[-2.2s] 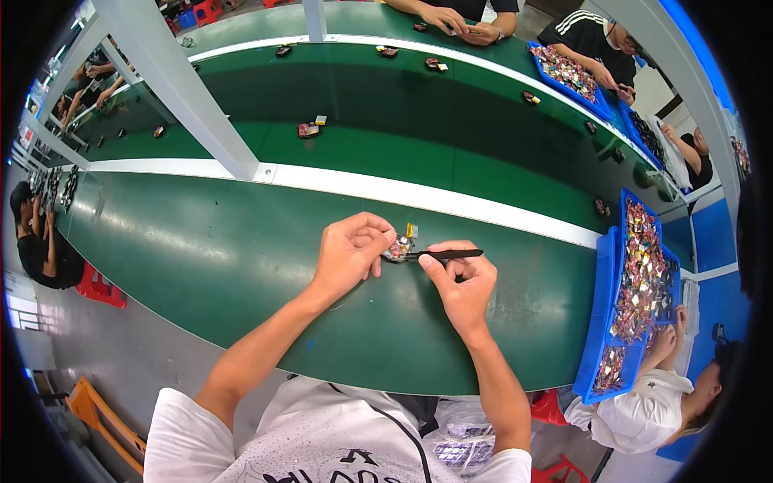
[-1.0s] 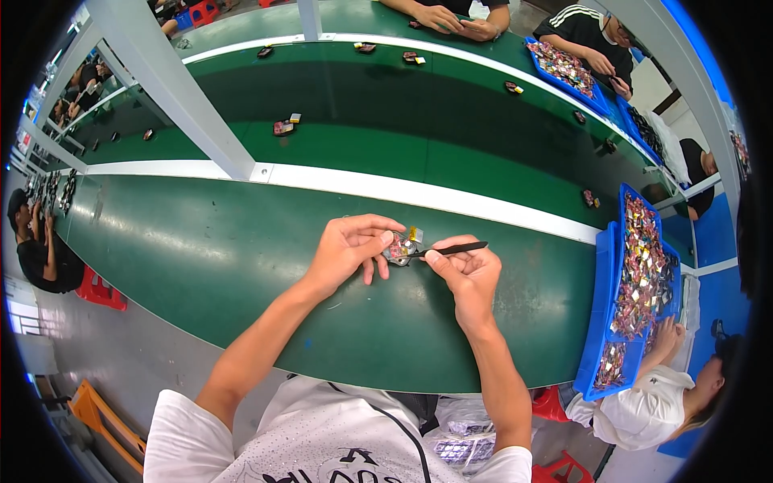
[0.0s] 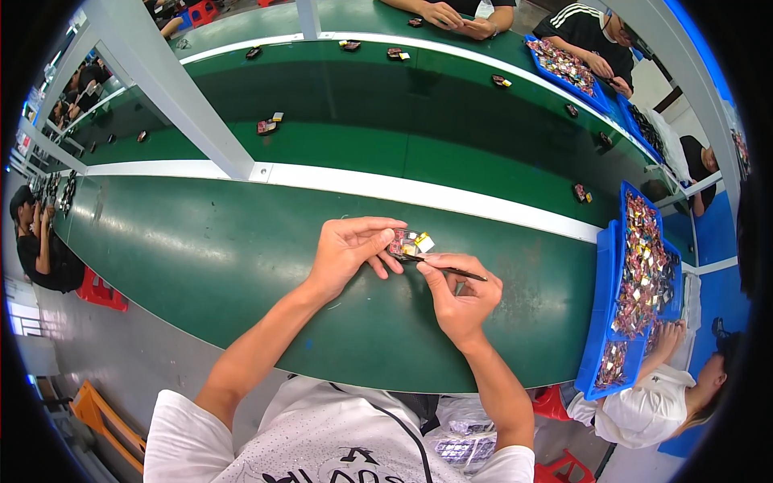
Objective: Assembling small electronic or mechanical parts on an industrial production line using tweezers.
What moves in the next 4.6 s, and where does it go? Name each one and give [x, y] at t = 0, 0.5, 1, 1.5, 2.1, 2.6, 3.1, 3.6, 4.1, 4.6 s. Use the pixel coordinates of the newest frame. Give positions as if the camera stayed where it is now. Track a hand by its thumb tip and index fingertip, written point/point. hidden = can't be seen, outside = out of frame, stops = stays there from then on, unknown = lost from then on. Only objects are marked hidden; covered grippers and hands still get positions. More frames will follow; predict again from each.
black tweezers: [447, 268] [448, 264] [445, 265] [443, 263] [438, 281] [433, 287] [434, 262] [410, 276] [416, 271] [443, 249]
small black housing with circuit board and battery: [408, 244] [410, 241] [407, 244] [405, 242] [406, 249] [404, 249] [331, 135] [307, 137] stops
small black housing with circuit board and battery: [582, 193] [582, 193] [582, 193] [582, 193] [582, 193] [582, 193] [582, 193] [582, 193] [588, 189] [434, 245]
left hand: [392, 231]/[404, 225] [392, 232]/[402, 223] [390, 233]/[400, 225] [392, 235]/[397, 223] [395, 242]/[401, 231] [398, 247]/[400, 235] [329, 132]/[326, 126] [517, 157]/[511, 154] [513, 166]/[503, 161] [396, 222]/[393, 219]
right hand: [425, 262]/[432, 259] [427, 260]/[434, 256] [425, 261]/[434, 256] [424, 261]/[432, 254] [418, 270]/[420, 269] [412, 271]/[412, 274] [420, 250]/[426, 248] [401, 266]/[406, 266] [408, 265]/[412, 262] [424, 251]/[431, 246]

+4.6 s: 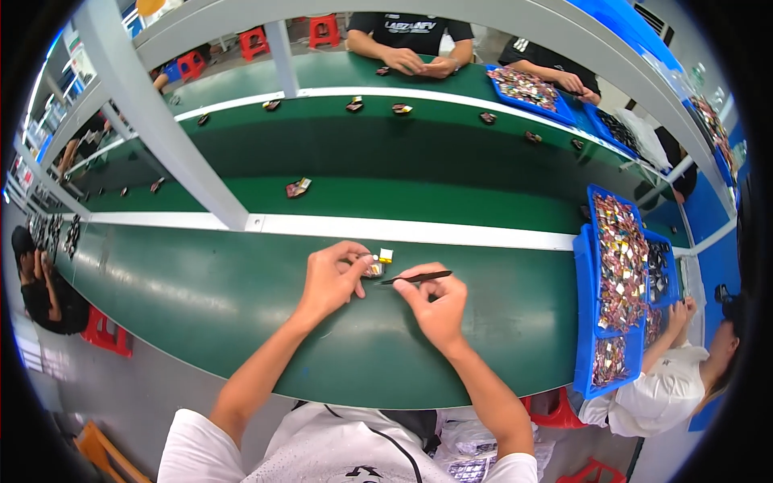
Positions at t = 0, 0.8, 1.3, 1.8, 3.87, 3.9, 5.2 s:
black tweezers: [415, 278] [422, 280] [425, 277] [425, 288] [409, 308] stops
small black housing with circuit board and battery: [376, 264] [369, 270] [371, 269] [374, 270] [375, 276] [375, 277] [376, 284]
left hand: [371, 259]/[369, 257] [377, 275]/[376, 265] [379, 277]/[381, 265] [376, 268]/[387, 266] [381, 282]/[381, 272] [381, 282]/[381, 273] [376, 275]/[377, 278]
right hand: [398, 282]/[404, 277] [405, 283]/[411, 278] [407, 282]/[412, 276] [406, 286]/[411, 282] [393, 299]/[392, 300] stops

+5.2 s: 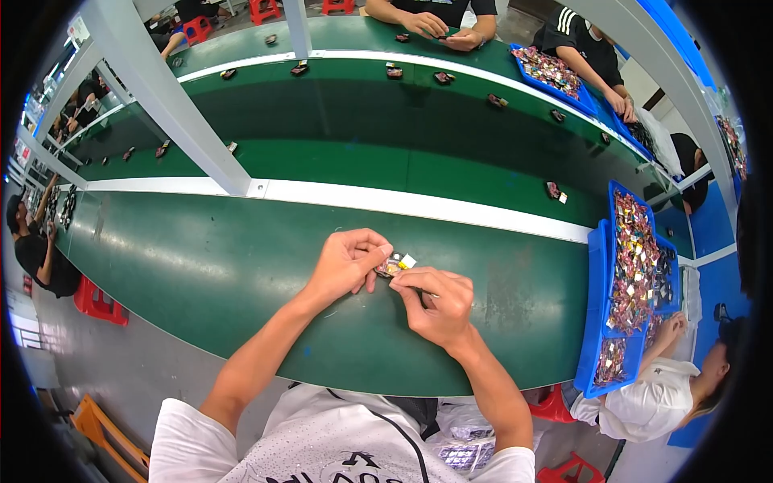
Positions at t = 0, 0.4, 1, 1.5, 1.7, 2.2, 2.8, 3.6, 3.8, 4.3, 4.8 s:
black tweezers: [420, 291] [417, 294] [413, 299] [404, 305] [405, 305] [409, 297] [407, 283] [403, 285] [407, 282] [440, 256] [441, 257]
small black housing with circuit board and battery: [394, 264] [393, 265] [391, 265] [388, 268] [388, 269] [386, 265] [324, 126] [289, 153] stops
small black housing with circuit board and battery: [554, 191] [554, 191] [554, 191] [554, 191] [554, 191] [554, 191] [554, 191] [544, 185] [545, 198] [407, 254] [394, 245]
left hand: [388, 251]/[388, 253] [390, 260]/[388, 256] [389, 262]/[387, 258] [387, 266]/[385, 261] [386, 268]/[382, 262] [385, 263]/[379, 255] [336, 132]/[331, 123] [492, 168]/[482, 164] [465, 168]/[458, 166] [386, 232]/[384, 230] [395, 241]/[394, 236]
right hand: [401, 281]/[401, 282] [399, 283]/[398, 284] [396, 285]/[394, 286] [394, 290]/[389, 291] [393, 292]/[388, 292] [394, 287]/[392, 287] [395, 274]/[398, 273] [393, 277]/[395, 272] [397, 277]/[400, 273] [420, 261]/[428, 255] [425, 258]/[432, 253]

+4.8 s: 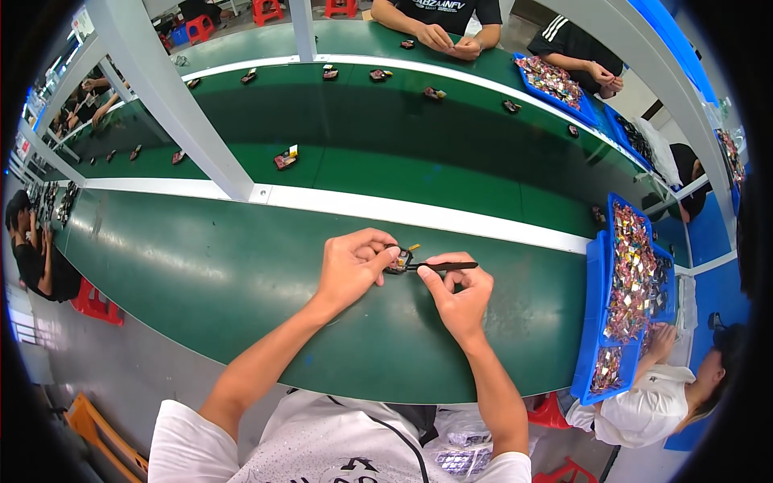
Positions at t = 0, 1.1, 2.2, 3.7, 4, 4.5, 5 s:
black tweezers: [441, 267] [445, 262] [444, 276] [437, 278] [437, 282] [431, 292] [435, 281]
right hand: [425, 268]/[432, 263] [426, 267]/[433, 261] [423, 273]/[429, 270] [419, 274]/[426, 269] [417, 276]/[423, 273] [415, 279]/[416, 282] [425, 273]/[427, 272]

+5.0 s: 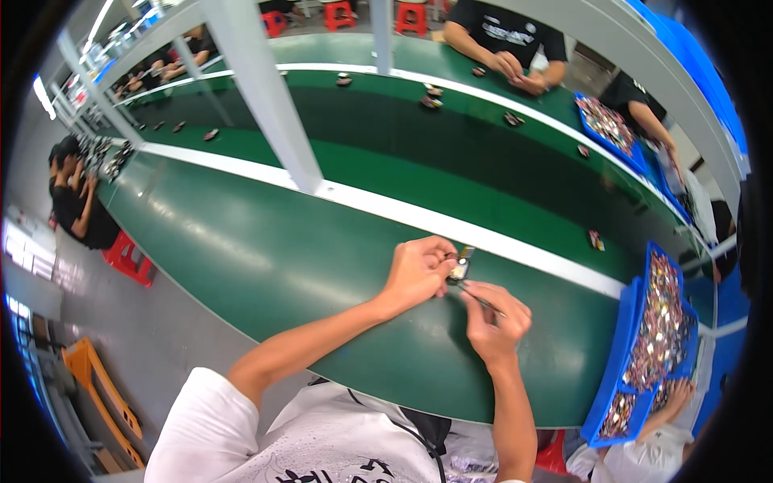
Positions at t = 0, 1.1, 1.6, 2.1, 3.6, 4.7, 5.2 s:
black tweezers: [481, 301] [456, 309] [448, 310] [453, 308] [489, 289] [490, 290] [487, 300]
small black housing with circuit board and battery: [458, 267] [350, 146] stops
small black housing with circuit board and battery: [595, 240] [595, 240] [599, 240] [589, 241] [476, 277] stops
left hand: [454, 259]/[455, 256] [498, 180]/[497, 180] [570, 221]/[566, 220] [543, 218]/[535, 215] [446, 277]/[448, 268] [447, 272]/[452, 269] [447, 271]/[456, 270]
right hand: [472, 292]/[476, 291] [445, 300]/[449, 298] [445, 303]/[449, 301] [448, 302]/[452, 299] [468, 289]/[476, 285] [470, 292]/[477, 285] [469, 294]/[474, 293]

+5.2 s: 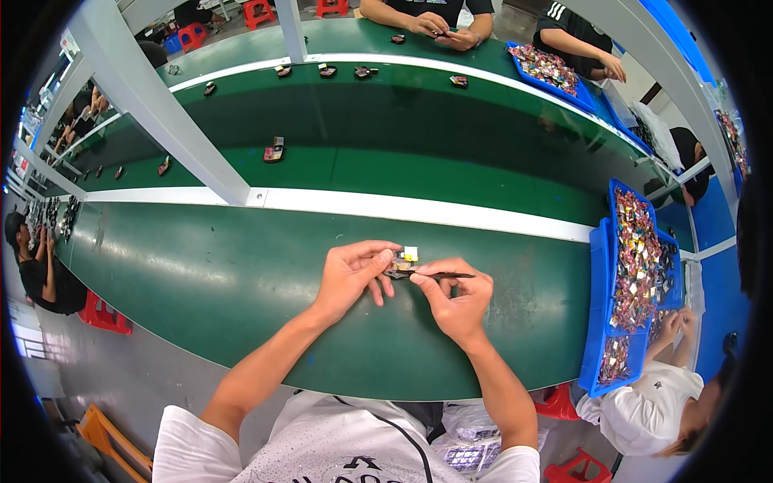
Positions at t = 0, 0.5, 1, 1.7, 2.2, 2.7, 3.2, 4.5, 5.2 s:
black tweezers: [440, 275] [439, 279] [438, 271] [433, 279] [433, 288] [430, 290] [428, 289] [416, 284] [431, 259]
small black housing with circuit board and battery: [402, 263] [404, 266] [401, 264] [401, 265] [400, 266] [401, 268] [400, 266] [388, 251] [341, 157]
left hand: [389, 253]/[400, 249] [388, 254]/[400, 249] [387, 253]/[398, 248] [388, 255]/[397, 249] [389, 256]/[398, 251] [398, 264]/[402, 255] [393, 262]/[398, 255] [383, 243]/[384, 237] [394, 250]/[405, 233]
right hand: [418, 272]/[423, 270] [416, 276]/[420, 273] [417, 274]/[424, 266] [413, 278]/[419, 272] [411, 284]/[412, 284] [415, 283]/[415, 285] [413, 284]/[413, 284] [408, 276]/[408, 279] [419, 254]/[422, 254]

